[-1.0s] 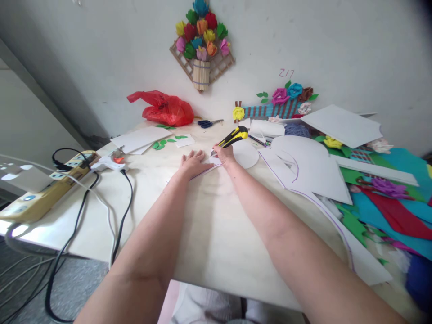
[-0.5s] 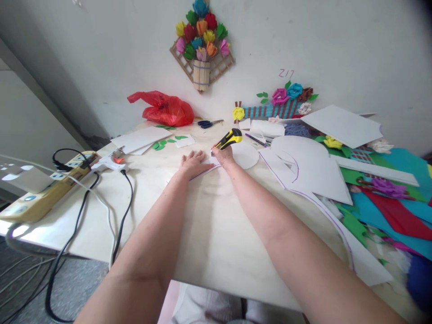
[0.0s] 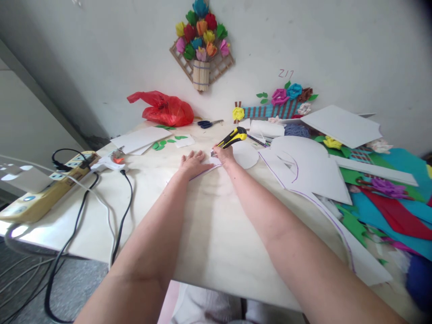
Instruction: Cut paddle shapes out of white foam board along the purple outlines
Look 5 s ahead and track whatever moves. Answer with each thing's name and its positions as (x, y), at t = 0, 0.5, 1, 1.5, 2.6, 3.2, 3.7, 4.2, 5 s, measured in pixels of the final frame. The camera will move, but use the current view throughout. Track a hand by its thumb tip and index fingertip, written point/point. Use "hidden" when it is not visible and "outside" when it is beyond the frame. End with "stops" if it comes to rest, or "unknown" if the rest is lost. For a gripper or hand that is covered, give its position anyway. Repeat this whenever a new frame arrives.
yellow and black utility knife: (232, 139) (244, 139) (245, 141) (245, 143) (247, 144) (249, 144) (249, 143) (255, 145) (253, 143)
white foam board paddle cutout: (215, 158) (216, 157) (215, 154) (214, 153) (212, 153) (214, 153) (219, 154) (222, 150) (224, 149)
left hand: (214, 164)/(206, 154) (215, 173)/(210, 157) (201, 153)/(200, 152) (210, 163)/(210, 156) (210, 162)/(206, 155) (205, 163)/(206, 155) (213, 167)/(212, 157) (220, 162)/(217, 154) (230, 165)/(219, 147)
right hand: (214, 148)/(214, 148) (223, 146)/(222, 144) (224, 150)/(223, 147) (226, 154)/(222, 151) (226, 154)/(223, 151) (228, 151)/(227, 147) (230, 149)/(229, 146) (236, 145)/(237, 143) (236, 145)/(236, 144)

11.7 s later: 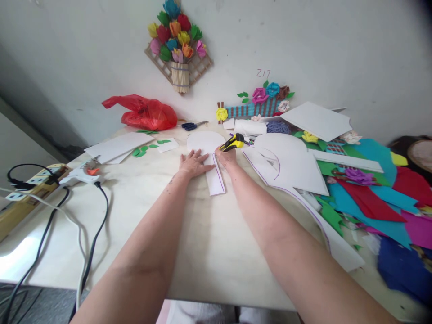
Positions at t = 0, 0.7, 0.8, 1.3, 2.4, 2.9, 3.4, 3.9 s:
yellow and black utility knife: hidden (234, 145) (234, 145) (232, 143) (231, 141) (243, 141) (242, 141) (239, 142)

